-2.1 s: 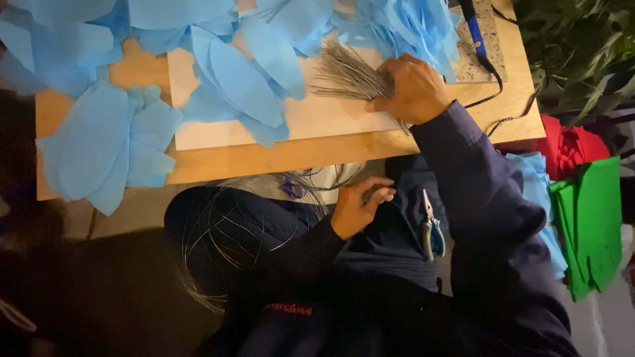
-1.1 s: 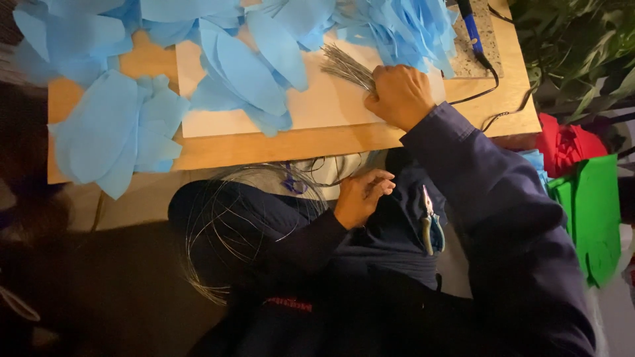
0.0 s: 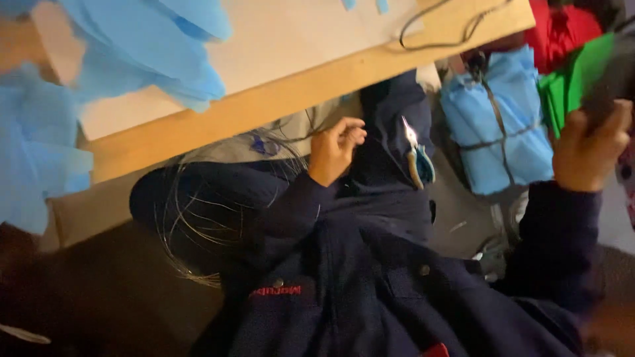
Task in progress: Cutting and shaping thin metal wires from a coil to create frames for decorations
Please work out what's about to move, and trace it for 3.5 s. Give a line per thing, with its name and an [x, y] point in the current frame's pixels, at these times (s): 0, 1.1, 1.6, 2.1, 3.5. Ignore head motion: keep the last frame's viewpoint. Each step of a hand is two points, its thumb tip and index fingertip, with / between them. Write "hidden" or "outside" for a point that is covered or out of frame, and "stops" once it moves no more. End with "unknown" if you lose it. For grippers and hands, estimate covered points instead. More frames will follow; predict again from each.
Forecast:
bundle of cut wire pieces: [601, 97] [495, 225] [483, 233] [472, 241] hidden
left hand: [358, 132]/[360, 126] [342, 194]/[347, 187] [326, 193]/[336, 199] [329, 189]/[329, 197] [284, 226]/[291, 238]
right hand: [584, 117]/[606, 97] [545, 196]/[539, 207] unknown

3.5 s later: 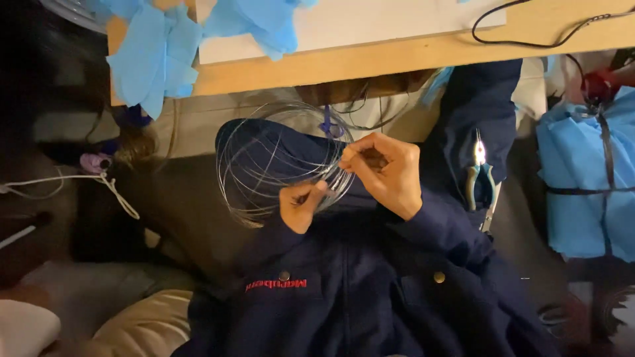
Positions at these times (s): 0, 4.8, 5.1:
left hand: [327, 185]/[329, 198] [340, 144]/[352, 150] [327, 141]/[334, 138]
right hand: [348, 153]/[347, 153] outside [458, 175]/[456, 170]

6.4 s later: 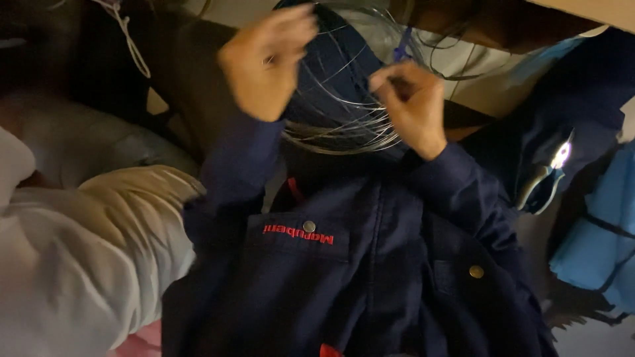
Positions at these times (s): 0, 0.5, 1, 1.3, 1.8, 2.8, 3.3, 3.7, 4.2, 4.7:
coil of thin silver wire: [342, 84] [342, 64] [331, 69] [334, 70] [327, 77] [319, 80] [319, 78] [318, 77] [317, 75] [324, 69]
left hand: [298, 35]/[297, 16] [291, 133]/[299, 116] [311, 137]/[305, 120] [311, 139]/[304, 124] [287, 135]/[295, 128] [274, 138]/[267, 127] [288, 140]/[272, 122] [299, 141]/[263, 126] [279, 133]/[271, 124] [256, 118]/[243, 119]
right hand: [376, 84]/[375, 80] [423, 52]/[434, 47] [402, 71]/[409, 74] [365, 101]/[374, 100] [348, 121]/[355, 117] [327, 140]/[330, 134] [351, 122]/[351, 118] [348, 127]/[358, 126] [337, 135]/[345, 132] [335, 135]/[340, 130]

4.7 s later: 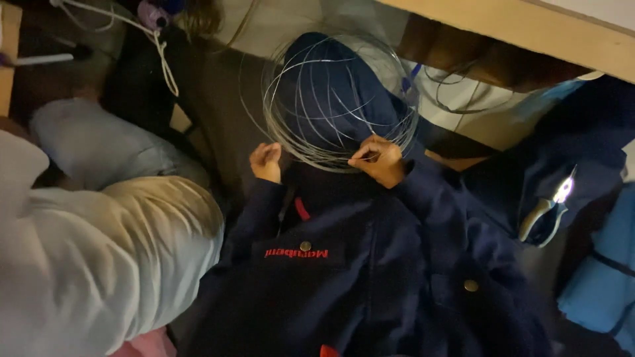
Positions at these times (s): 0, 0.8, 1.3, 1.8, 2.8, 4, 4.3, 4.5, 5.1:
coil of thin silver wire: [340, 101] [380, 107] [390, 120] [448, 121] [471, 100] [469, 102] [465, 109] [466, 110] [477, 115]
left hand: [277, 146]/[265, 147] [322, 92]/[325, 76] [486, 139]/[505, 127] [600, 188]/[606, 178] [586, 187]/[581, 199] [591, 183]/[609, 185] [593, 181]/[611, 182] [589, 173]/[607, 173] outside
right hand: [350, 160]/[355, 155] [411, 132]/[409, 124] [606, 161]/[604, 136] outside outside outside outside outside outside

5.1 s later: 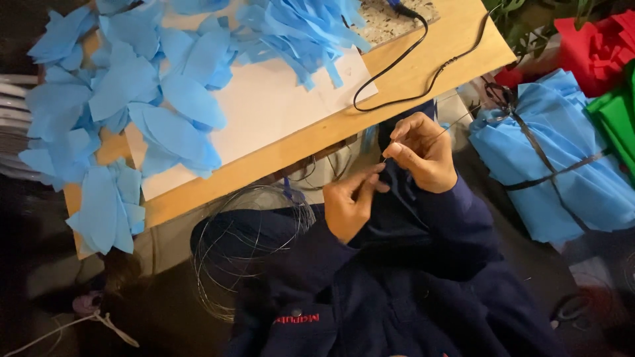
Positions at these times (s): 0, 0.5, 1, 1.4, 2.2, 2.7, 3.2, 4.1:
coil of thin silver wire: [254, 250] [255, 253] [260, 256] [265, 257] [267, 254] [260, 252] stops
left hand: [374, 174]/[384, 165] [374, 165]/[374, 188] [350, 164]/[353, 155] [316, 159]/[313, 156] [349, 163]/[348, 162] [336, 169]/[335, 167] [334, 171]/[332, 167] [331, 172]/[329, 172]
right hand: [392, 145]/[395, 137] [386, 146]/[391, 141] [368, 143]/[370, 131] [359, 164]/[349, 158] [353, 178]/[357, 168] [339, 183]/[340, 177] [337, 184]/[338, 179] [336, 187]/[336, 180]

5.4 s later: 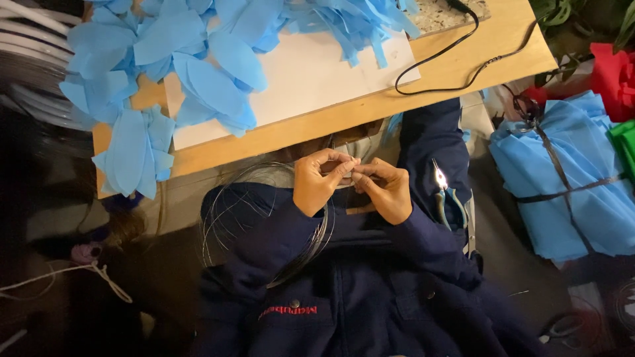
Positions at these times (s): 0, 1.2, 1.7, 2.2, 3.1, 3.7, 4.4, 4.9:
coil of thin silver wire: [268, 224] [265, 229] [256, 226] [252, 232] [259, 222] [262, 221] stops
left hand: [352, 160]/[349, 160] [299, 113]/[302, 116] [324, 143]/[329, 147] [325, 151]/[328, 152] [313, 157]/[316, 161] [336, 165]/[340, 168] [372, 179]/[370, 180] [361, 171]/[363, 175]
right hand: [351, 177]/[352, 171] [366, 154]/[369, 151] [371, 165]/[368, 165] [369, 173]/[364, 173] [368, 183]/[367, 170] [383, 174]/[379, 165] [381, 180]/[384, 181] [425, 211]/[448, 204]

